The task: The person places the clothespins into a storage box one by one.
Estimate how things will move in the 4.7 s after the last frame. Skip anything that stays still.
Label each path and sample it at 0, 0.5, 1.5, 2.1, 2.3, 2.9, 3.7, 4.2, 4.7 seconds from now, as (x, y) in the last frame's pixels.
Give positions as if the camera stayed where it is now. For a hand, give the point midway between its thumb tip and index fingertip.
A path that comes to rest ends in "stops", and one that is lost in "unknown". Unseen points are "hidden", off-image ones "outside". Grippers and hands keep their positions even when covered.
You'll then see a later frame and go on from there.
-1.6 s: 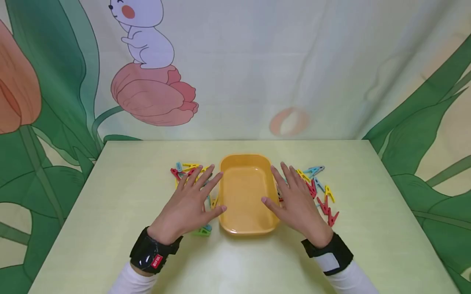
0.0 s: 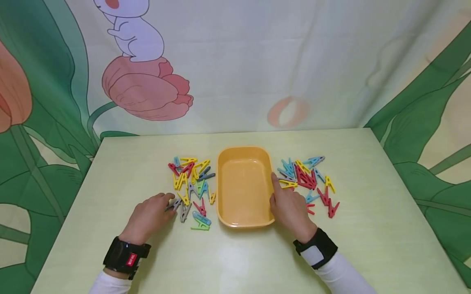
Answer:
gray clothespin: (174, 206) (172, 199) (246, 193) (248, 199) stops
light blue clothespin: (202, 219) (202, 219) (202, 219) (202, 219) (202, 219) (202, 220) (205, 178) (247, 167) (248, 183)
left hand: (177, 199) (176, 196) (237, 175) (212, 177) (205, 190) (199, 211) (199, 178) (235, 168) (242, 168)

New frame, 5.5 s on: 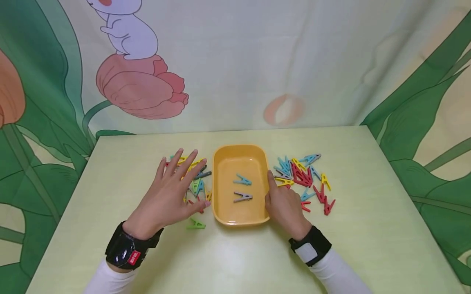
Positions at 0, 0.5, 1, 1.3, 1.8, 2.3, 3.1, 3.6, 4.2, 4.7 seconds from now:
green clothespin: (196, 225) (196, 225) (198, 226) (197, 227) (201, 183) (236, 172) (235, 186) stops
left hand: (205, 178) (198, 206) (198, 220) (196, 219) (201, 181) (231, 171) (207, 165) (188, 185) (185, 202) (180, 201)

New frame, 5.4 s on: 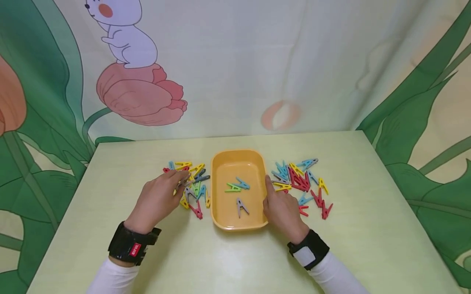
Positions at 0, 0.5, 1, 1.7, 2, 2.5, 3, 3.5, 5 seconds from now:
brownish gray clothespin: (185, 181) (220, 167) (253, 182) (255, 187) stops
yellow clothespin: (184, 203) (184, 203) (184, 203) (184, 203) (184, 203) (183, 202) (182, 207) (183, 179) (226, 181)
left hand: (188, 178) (218, 164) (239, 166) (202, 166) (190, 176) (184, 197) (181, 202) (182, 180) (226, 154)

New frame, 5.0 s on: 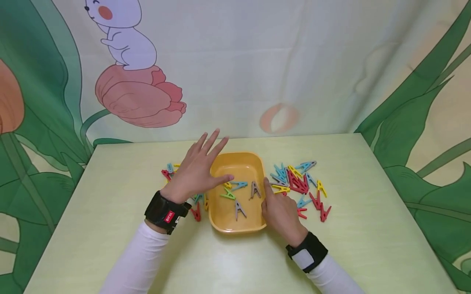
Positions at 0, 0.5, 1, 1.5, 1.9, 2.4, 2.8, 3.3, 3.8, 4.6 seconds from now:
yellow clothespin: (171, 188) (171, 188) (171, 188) (171, 187) (169, 187) (167, 181) (186, 162) (235, 173) (243, 189) (243, 189)
left hand: (225, 156) (187, 159) (175, 175) (175, 185) (172, 185) (170, 180) (190, 166) (230, 168) (222, 162) (190, 176)

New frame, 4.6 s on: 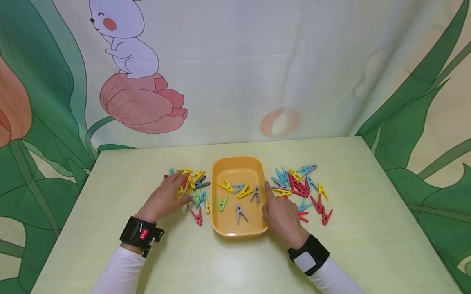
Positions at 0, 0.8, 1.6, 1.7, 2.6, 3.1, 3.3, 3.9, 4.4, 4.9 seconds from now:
red clothespin: (184, 182) (181, 188) (180, 172) (183, 167) (213, 172) (230, 175) stops
yellow clothespin: (180, 192) (180, 192) (180, 192) (180, 192) (180, 192) (180, 192) (180, 192) (180, 192) (177, 197) (170, 182)
left hand: (191, 180) (190, 186) (187, 170) (190, 166) (245, 163) (214, 159) (203, 167) (185, 192) (179, 195) (173, 181)

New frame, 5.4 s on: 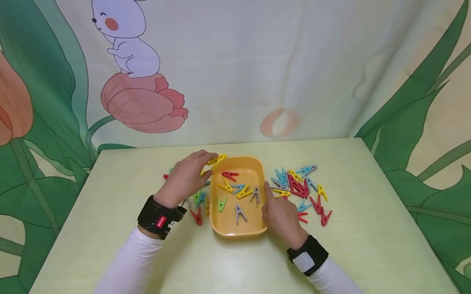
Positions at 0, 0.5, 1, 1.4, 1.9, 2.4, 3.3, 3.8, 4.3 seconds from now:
yellow clothespin: (217, 160) (237, 184) (238, 177) stops
gray clothespin: (186, 203) (186, 203) (186, 203) (186, 203) (186, 203) (183, 196) (187, 170) (233, 159) (236, 182)
left hand: (213, 163) (233, 167) unknown

